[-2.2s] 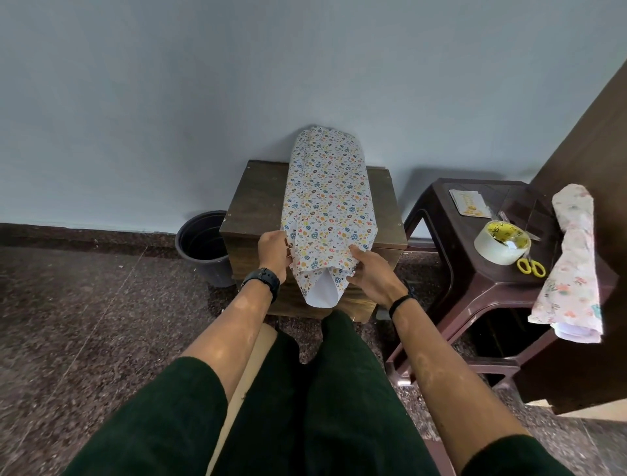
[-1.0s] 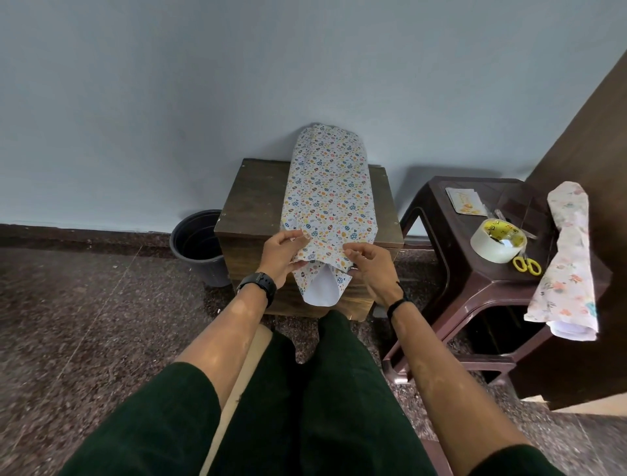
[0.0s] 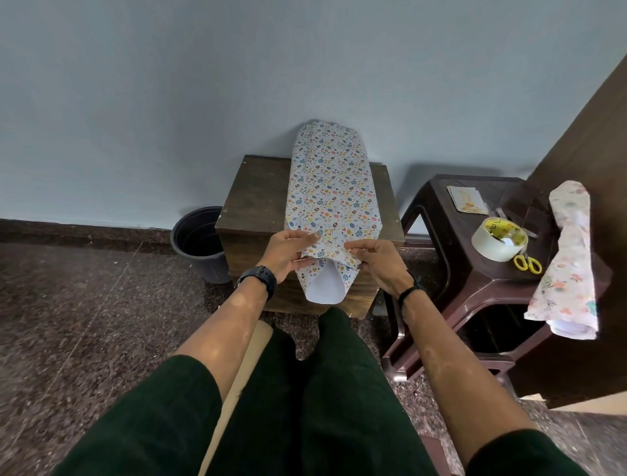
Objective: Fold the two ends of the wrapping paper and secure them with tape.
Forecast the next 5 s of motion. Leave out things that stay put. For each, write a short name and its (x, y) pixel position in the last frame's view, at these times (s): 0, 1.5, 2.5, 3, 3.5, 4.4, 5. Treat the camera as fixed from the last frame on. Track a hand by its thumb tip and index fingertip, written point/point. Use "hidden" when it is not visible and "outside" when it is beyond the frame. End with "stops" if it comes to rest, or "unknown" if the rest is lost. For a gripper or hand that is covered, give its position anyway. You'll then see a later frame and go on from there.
left hand: (318, 237)/(310, 236) (323, 249)/(311, 243) (320, 253)/(319, 243) (320, 254)/(314, 237) (318, 260)/(319, 237) (317, 263)/(321, 239) (323, 254)/(301, 245)
right hand: (352, 255)/(344, 250) (359, 255)/(350, 249) (361, 256)/(353, 249) (360, 255)/(355, 240) (370, 257)/(366, 233) (365, 271)/(357, 252) (371, 261)/(366, 255)

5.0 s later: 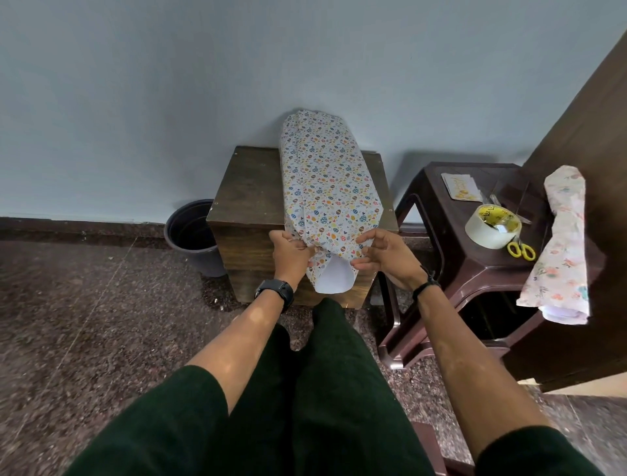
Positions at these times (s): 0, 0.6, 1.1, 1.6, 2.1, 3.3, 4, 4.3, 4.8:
left hand: (314, 245)/(292, 236) (324, 234)/(322, 238) (323, 243)/(318, 240) (324, 245)/(319, 239) (323, 245)/(319, 240) (324, 251)/(326, 244) (313, 257)/(314, 242) (311, 254)/(307, 244) (308, 238)/(285, 232)
right hand: (363, 251)/(357, 245) (364, 249)/(358, 243) (361, 247)/(363, 240) (357, 246)/(358, 253) (354, 241)/(349, 242) (347, 251)/(343, 238) (350, 252)/(345, 239) (347, 250)/(348, 241) (344, 241)/(349, 235)

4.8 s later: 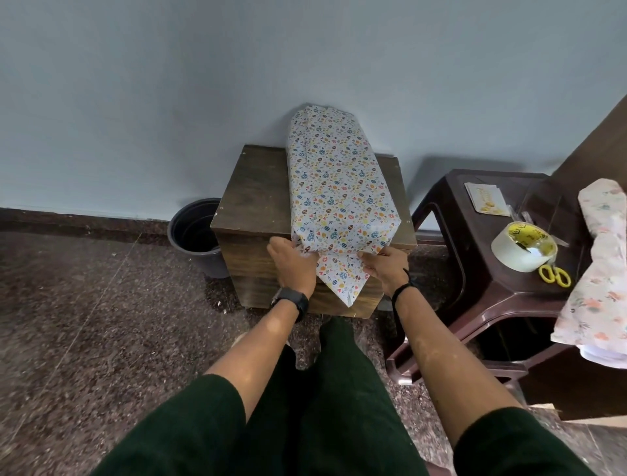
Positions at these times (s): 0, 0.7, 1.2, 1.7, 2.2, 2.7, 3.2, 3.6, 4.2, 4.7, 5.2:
package in small-flower wrapping paper: (339, 189) (339, 186) (337, 184) (337, 184) (335, 188) (334, 189) (334, 189) (336, 188) (335, 182) stops
left hand: (319, 252)/(295, 245) (326, 252)/(323, 209) (318, 248)/(324, 216) (329, 240)/(329, 193) (329, 241)/(328, 193) (325, 244)/(330, 194) (323, 243)/(332, 195) (323, 243)/(332, 196) (323, 239)/(332, 197) (315, 240)/(334, 197) (310, 241)/(334, 197)
right hand: (357, 255)/(363, 249) (355, 252)/(363, 251) (357, 250)/(366, 256) (362, 246)/(376, 248) (339, 247)/(359, 197) (364, 252)/(350, 204) (376, 283)/(352, 242) (362, 287)/(350, 268) (357, 233)/(354, 241) (353, 224)/(352, 229) (350, 222)/(343, 222)

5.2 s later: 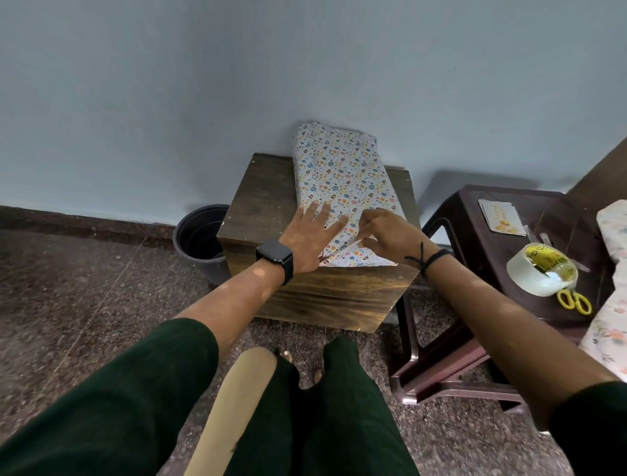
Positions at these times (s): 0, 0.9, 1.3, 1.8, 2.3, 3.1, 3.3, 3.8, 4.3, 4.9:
left hand: (318, 255)/(345, 212) (341, 246)/(339, 231) (354, 240)/(354, 237) (354, 245)/(355, 239) (355, 245)/(355, 240) (351, 245)/(352, 240) (351, 245)/(351, 240) (347, 245)/(338, 227) (350, 237)/(349, 212) (348, 236)/(348, 211)
right hand: (361, 239)/(354, 238) (361, 239)/(360, 236) (361, 238)/(359, 235) (368, 241)/(372, 240) (360, 246)/(360, 244) (357, 247)/(358, 242) (358, 244)/(357, 242) (357, 236)/(357, 235) (358, 235)/(359, 228) (366, 241)/(372, 227)

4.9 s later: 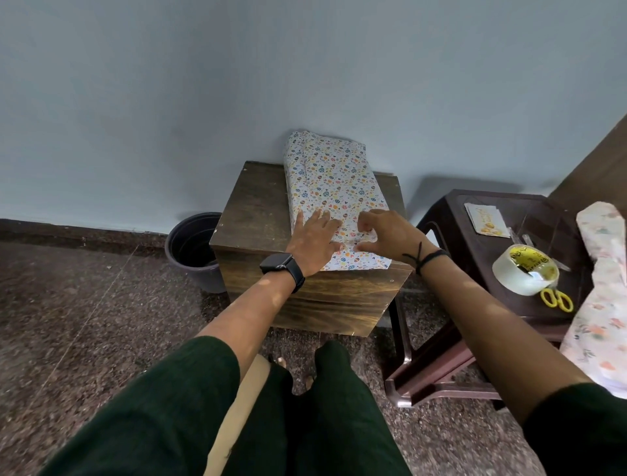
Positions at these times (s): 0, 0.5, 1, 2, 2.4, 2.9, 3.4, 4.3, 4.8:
strip of clear tape: hidden hidden hidden hidden hidden hidden (481, 247) (372, 242) (351, 242)
right hand: (356, 246)/(363, 232) (377, 243)/(369, 237) (520, 243)/(515, 238) (522, 258)/(521, 259) (512, 259)/(516, 261) (513, 252)/(515, 254) (483, 250)/(485, 245) (380, 250)/(385, 237) (354, 243)/(362, 236)

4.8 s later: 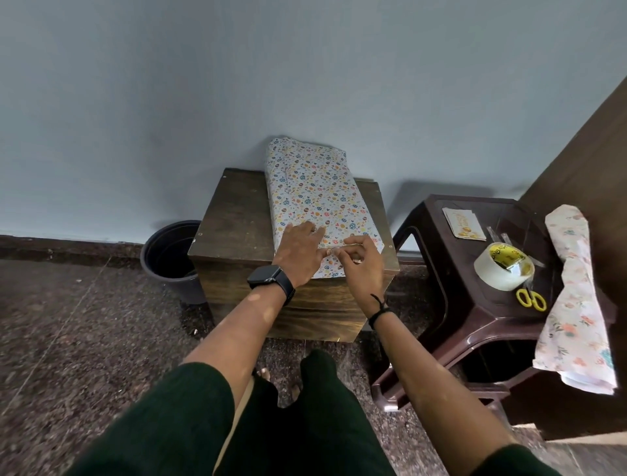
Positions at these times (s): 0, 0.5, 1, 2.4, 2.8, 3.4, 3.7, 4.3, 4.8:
tape roll with yellow core: (504, 266) (504, 266) (504, 266) (504, 266) (504, 266) (518, 270) (513, 270) (506, 270) (499, 268)
strip of clear tape: hidden hidden hidden hidden hidden hidden hidden (519, 266) (487, 260)
right hand: (336, 251)/(345, 243) (333, 256)/(338, 243) (333, 249)/(340, 236) (513, 268)/(522, 266) (506, 268)/(514, 266) (519, 271)/(523, 274) (522, 273)/(525, 275) (524, 267)/(529, 271) (486, 267)/(503, 265)

